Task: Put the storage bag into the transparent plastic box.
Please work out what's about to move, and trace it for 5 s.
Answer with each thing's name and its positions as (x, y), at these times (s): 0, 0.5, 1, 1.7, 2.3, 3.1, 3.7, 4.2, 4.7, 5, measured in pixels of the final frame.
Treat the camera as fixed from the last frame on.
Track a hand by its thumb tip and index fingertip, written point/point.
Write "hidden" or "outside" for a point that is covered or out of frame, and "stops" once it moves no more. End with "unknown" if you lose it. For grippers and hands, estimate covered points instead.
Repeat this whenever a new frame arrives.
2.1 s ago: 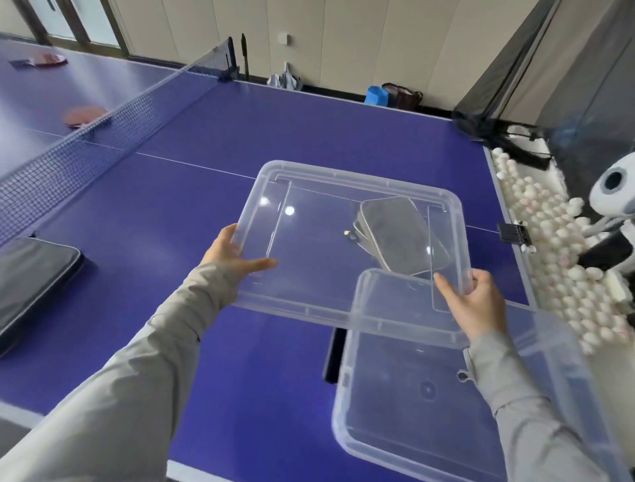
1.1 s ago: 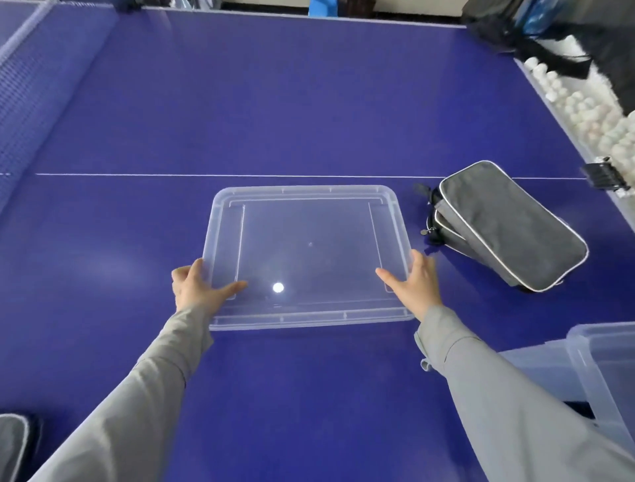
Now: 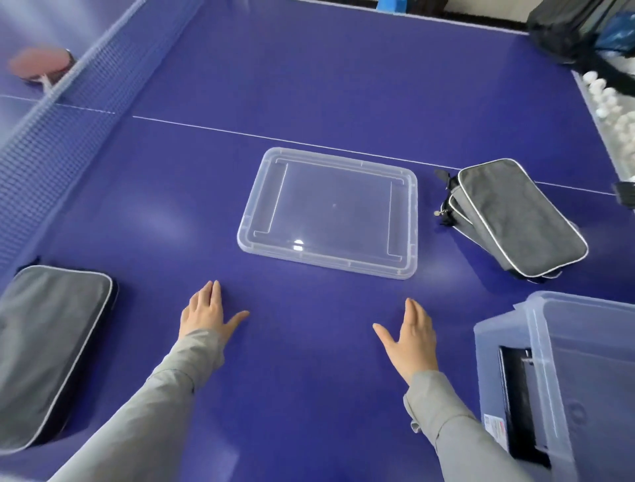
gray zippered storage bag: (48, 350) (48, 350) (85, 345) (72, 336) (181, 374) outside outside (632, 429) (613, 431) (620, 434)
left hand: (245, 306)/(212, 277) (30, 428)/outside outside outside/(5, 327) (110, 438)/(140, 401) outside outside/(612, 363) (583, 436)/(520, 384) (559, 432)/(507, 396) (558, 431)/(505, 393)
right hand: (376, 323)/(410, 299) (276, 363)/(307, 325) (70, 360)/(117, 338) (46, 339)/(94, 313) (196, 466)/(248, 429) outside outside outside outside outside

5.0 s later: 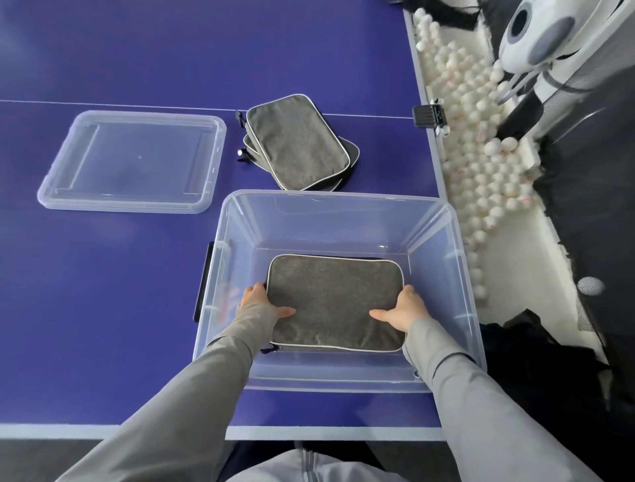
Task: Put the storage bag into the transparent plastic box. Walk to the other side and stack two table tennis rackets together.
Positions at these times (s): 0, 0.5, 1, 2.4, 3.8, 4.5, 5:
left hand: (295, 311)/(268, 292) (296, 295)/(276, 254) (101, 364)/(61, 332) outside outside outside outside
right hand: (369, 312)/(401, 296) (366, 281)/(396, 252) (139, 321)/(153, 267) outside outside outside outside

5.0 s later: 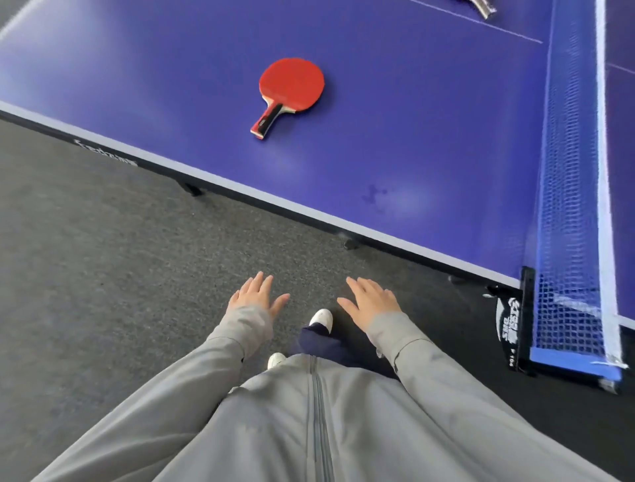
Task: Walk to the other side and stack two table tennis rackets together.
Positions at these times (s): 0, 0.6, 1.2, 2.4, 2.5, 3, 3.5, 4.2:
dark red racket with gray handle: (482, 7) (482, 7) (482, 7) outside outside outside (435, 73) (395, 116)
left hand: (285, 292)/(267, 273) (351, 176)/(340, 149) (380, 97)/(374, 71) (382, 91)/(373, 70) (382, 89)/(373, 70) (390, 75)/(375, 67) (300, 112)/(287, 97) (280, 120)/(276, 122)
right hand: (341, 296)/(349, 275) (397, 212)/(411, 201) (413, 129)/(427, 122) (479, 10)/(494, 8) (476, 9)/(490, 6) (462, 41)/(464, 46) (425, 126)/(429, 131) (370, 166)/(372, 171)

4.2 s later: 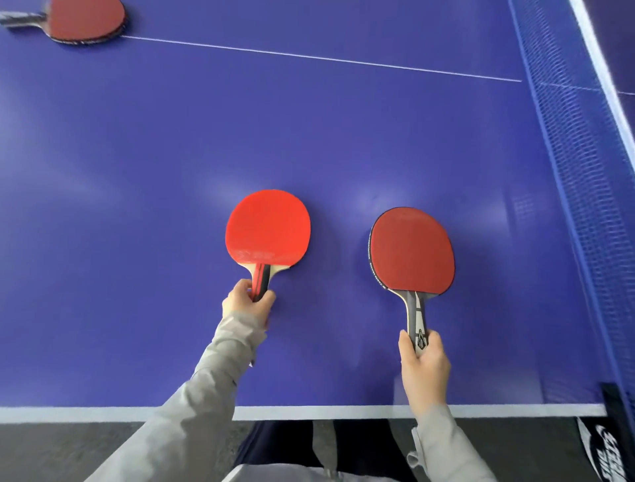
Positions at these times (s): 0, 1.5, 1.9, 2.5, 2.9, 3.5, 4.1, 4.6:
dark red racket with gray handle: (412, 253) (313, 251) (314, 250) (309, 251) (361, 291) outside outside outside
bright red racket with red-black handle: (268, 232) (302, 291) (301, 291) (281, 283) hidden hidden hidden hidden
left hand: (267, 295)/(261, 297) (314, 334)/(321, 317) (309, 309)/(320, 317) (311, 317)/(302, 313) (337, 373)/(326, 359) outside outside outside
right hand: (402, 332)/(408, 338) (315, 323)/(321, 322) (310, 326)/(317, 321) (356, 361)/(378, 325) (381, 407)/(406, 374) outside outside outside

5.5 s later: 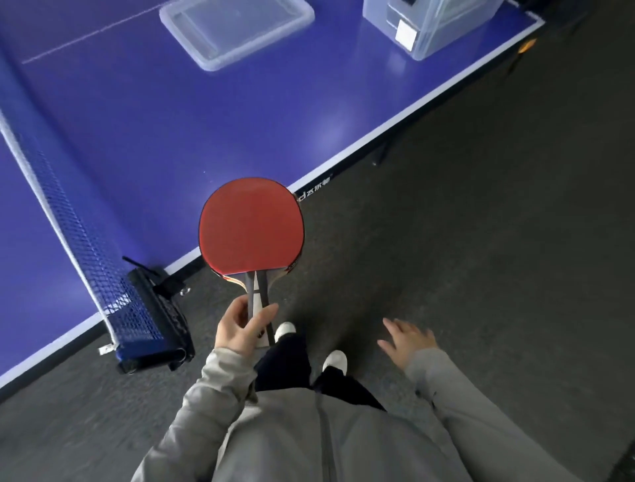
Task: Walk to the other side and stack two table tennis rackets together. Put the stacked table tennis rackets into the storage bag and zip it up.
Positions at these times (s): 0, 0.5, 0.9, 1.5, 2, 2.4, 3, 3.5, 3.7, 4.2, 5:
dark red racket with gray handle: (251, 230) (171, 162) (112, 133) (135, 169) (137, 175) (138, 174) (136, 168) stops
left hand: (278, 305)/(266, 301) (204, 198)/(205, 214) (152, 159)/(150, 173) (168, 193)/(165, 201) (167, 199)/(156, 207) (169, 196)/(159, 207) (188, 175)/(143, 163) (345, 115)/(315, 93) (382, 100)/(354, 79) (392, 35)/(362, 26) outside
right hand: (380, 337)/(385, 316) (326, 231)/(329, 212) (269, 172)/(268, 151) (252, 174)/(249, 148) (259, 179)/(252, 149) (260, 180)/(251, 149) (271, 152)/(271, 126) (403, 106)/(409, 82) (449, 86)/(455, 65) outside outside

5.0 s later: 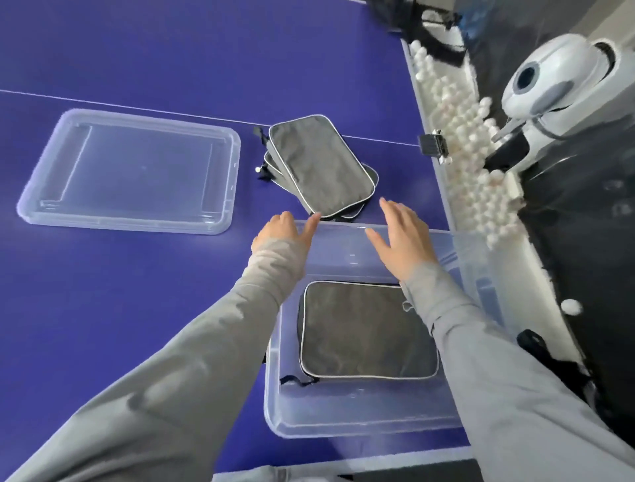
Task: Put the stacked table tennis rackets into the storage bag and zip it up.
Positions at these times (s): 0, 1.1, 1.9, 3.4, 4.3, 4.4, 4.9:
gray zippered storage bag: (321, 165) (326, 146) (12, 222) outside outside outside outside
left hand: (316, 216)/(290, 231) (312, 214)/(288, 233) outside outside outside outside outside
right hand: (369, 228)/(385, 200) (356, 140)/(372, 137) (80, 242)/(107, 235) outside outside outside outside

